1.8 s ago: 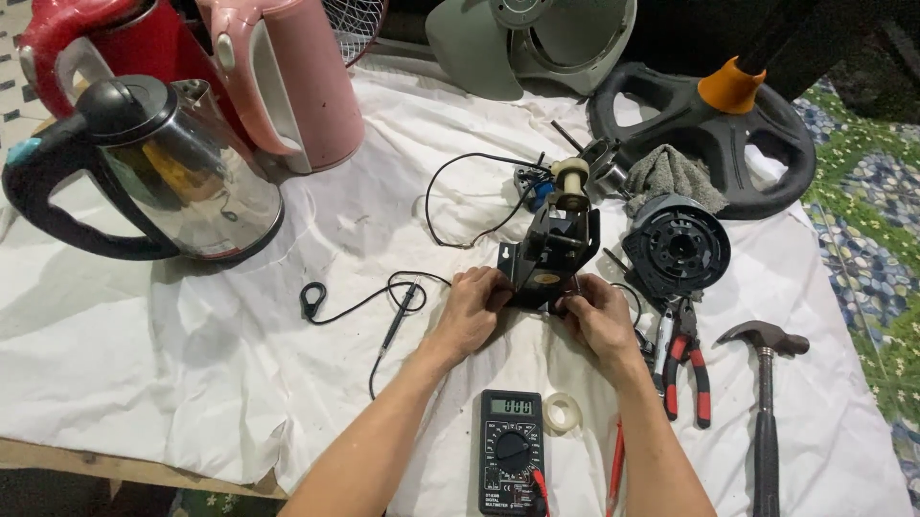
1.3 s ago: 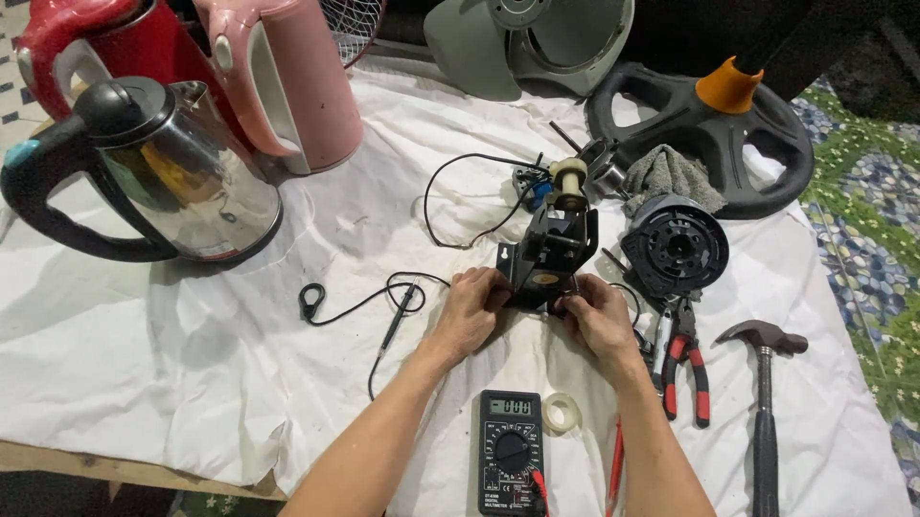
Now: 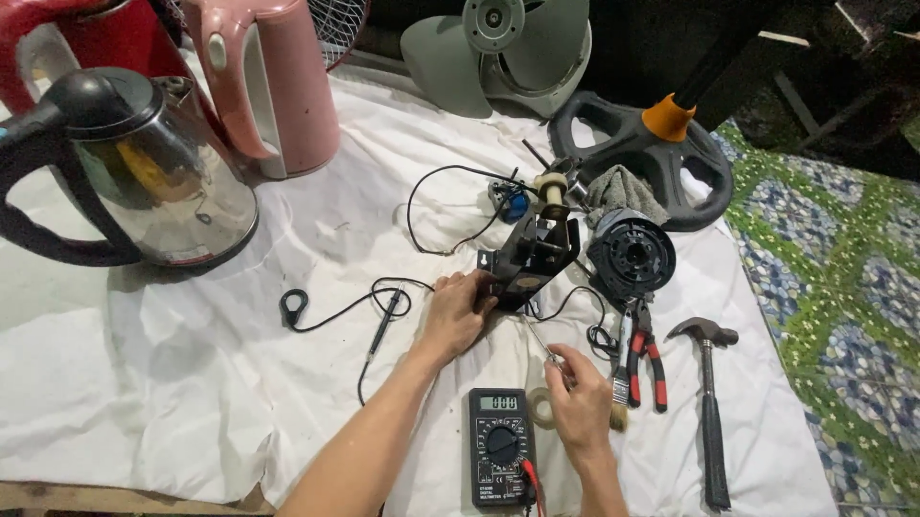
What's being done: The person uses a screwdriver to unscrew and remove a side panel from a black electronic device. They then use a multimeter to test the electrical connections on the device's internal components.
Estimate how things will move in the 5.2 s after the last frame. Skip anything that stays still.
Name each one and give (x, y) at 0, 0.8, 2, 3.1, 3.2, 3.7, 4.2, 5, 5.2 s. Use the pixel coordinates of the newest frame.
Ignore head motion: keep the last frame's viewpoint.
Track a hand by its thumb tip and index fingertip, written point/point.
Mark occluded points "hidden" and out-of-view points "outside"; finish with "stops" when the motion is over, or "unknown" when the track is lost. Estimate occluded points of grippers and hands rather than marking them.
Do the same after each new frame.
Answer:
clear-handled screwdriver: (548, 353) (542, 343) (576, 285) (548, 340) stops
left hand: (491, 298)/(492, 286) (505, 301)/(491, 285) (518, 302)/(502, 275) (525, 302)/(512, 274) (525, 300)/(510, 273) (522, 301)/(507, 275) (526, 302)/(510, 277) (532, 242)/(527, 229) (521, 245)/(522, 239)
right hand: (552, 366)/(548, 349) (541, 354)/(541, 332) (592, 304)/(583, 289) (565, 264)/(564, 260) (561, 259)/(557, 257) (565, 266)/(555, 266) (562, 268)/(553, 270) (566, 269)/(576, 250) (565, 270)/(575, 250)

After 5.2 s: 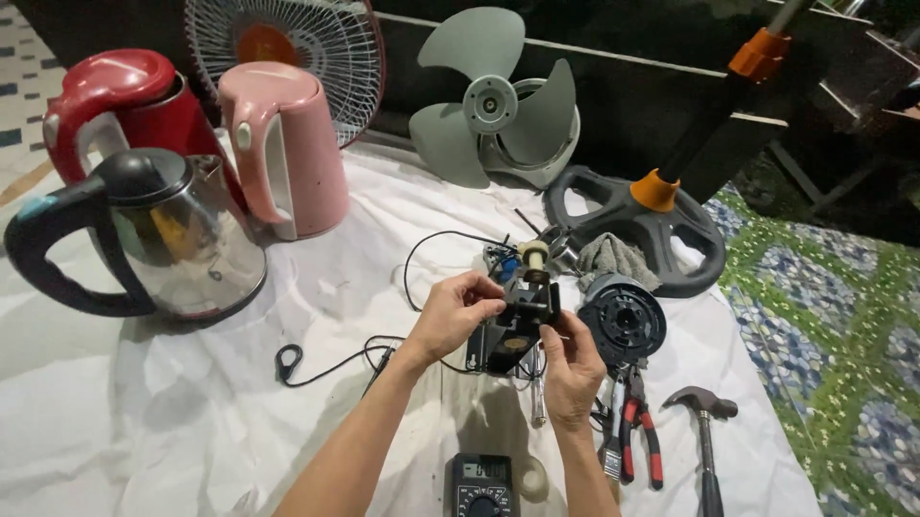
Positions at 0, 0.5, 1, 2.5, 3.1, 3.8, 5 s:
black test probe: (378, 371) (378, 371) (378, 371) (378, 371) (378, 371) (378, 371) (364, 407)
left hand: (502, 305)/(503, 299) (503, 304)/(503, 300) (508, 306)/(506, 294) (533, 338)/(504, 309) (529, 336)/(504, 309) (538, 338)/(490, 296) (391, 359)/(386, 352)
right hand: (547, 330)/(557, 311) (543, 331)/(551, 311) (558, 328)/(553, 311) (541, 327)/(545, 316) (547, 321)/(540, 318) (551, 333)/(547, 329) (546, 339)/(544, 340)

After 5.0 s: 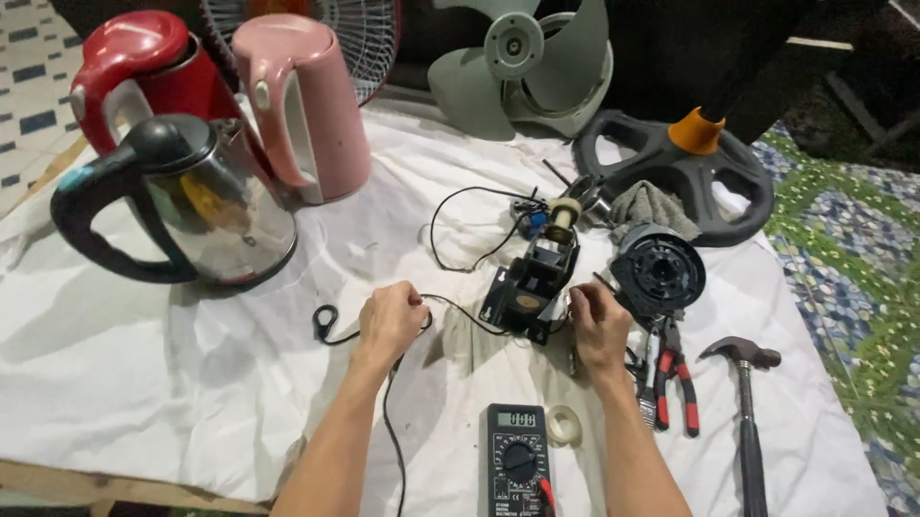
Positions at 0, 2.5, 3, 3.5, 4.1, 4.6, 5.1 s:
black electronic device with cream spool: (533, 284) (533, 284) (533, 284) (533, 284) (541, 266) (539, 272) (536, 283)
black test probe: (398, 359) (418, 341) stops
right hand: (576, 289)/(573, 290) (575, 286)/(567, 291) (572, 287)/(566, 291) (574, 285)/(568, 290) (545, 295)/(568, 254) (553, 291)/(562, 257) (600, 291)/(593, 289)

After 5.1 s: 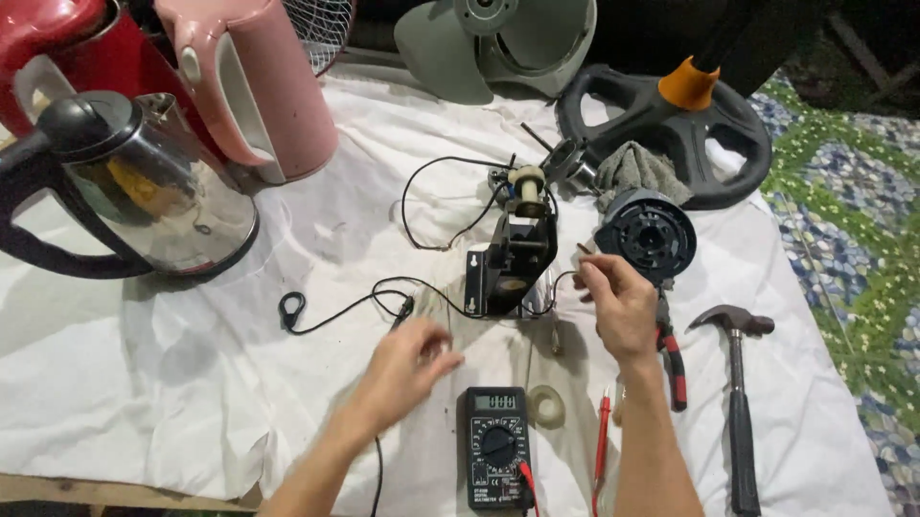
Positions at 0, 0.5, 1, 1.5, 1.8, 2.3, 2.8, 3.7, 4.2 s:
black digital multimeter: (499, 445) (511, 431) (516, 430) (525, 399) (514, 403) stops
red test probe: (602, 431) (598, 408) (608, 414) (605, 296) (599, 268) (591, 273) (592, 273) (589, 268) (592, 263)
black test probe: (401, 314) (401, 314) (401, 314) (401, 314) (401, 314) (394, 332) (404, 370) (442, 267) (445, 260)
left hand: (470, 361)/(457, 333) (541, 451)/(494, 367) (536, 425)/(499, 363) (537, 404)/(509, 339) (516, 368)/(487, 320) (382, 348)/(404, 339) (411, 375)/(408, 368) (450, 258)/(458, 260) (447, 247)/(461, 257)
right hand: (585, 266)/(578, 263) (585, 411)/(611, 398) (613, 386)/(600, 369) (603, 285)/(584, 273) (599, 251)/(576, 253) (590, 257)/(573, 274) (598, 254)/(576, 265) (579, 262)/(569, 262) (587, 261)/(574, 261)

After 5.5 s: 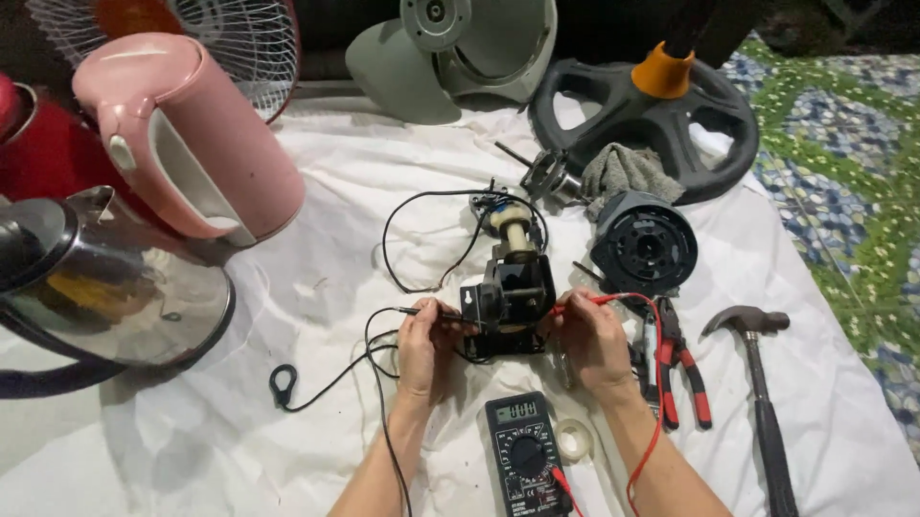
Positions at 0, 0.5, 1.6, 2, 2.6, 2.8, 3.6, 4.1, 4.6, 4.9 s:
red test probe: (582, 303) (578, 308) (576, 312) (569, 325) (568, 326) (571, 324) (570, 326) (582, 318) stops
left hand: (434, 301)/(447, 314) (435, 300)/(446, 311) (443, 307)/(449, 319) (454, 315)/(460, 327) (456, 316)/(463, 333) (451, 317)/(458, 333) (455, 314)/(462, 332) (455, 315)/(463, 331) (436, 312)/(447, 325) (442, 311)/(451, 324)
right hand: (572, 296)/(564, 303) (573, 298)/(560, 306) (566, 307)/(559, 314) (549, 319)/(543, 324) (549, 319)/(540, 326) (552, 319)/(544, 327) (559, 316)/(551, 323) (573, 310)/(561, 317) stops

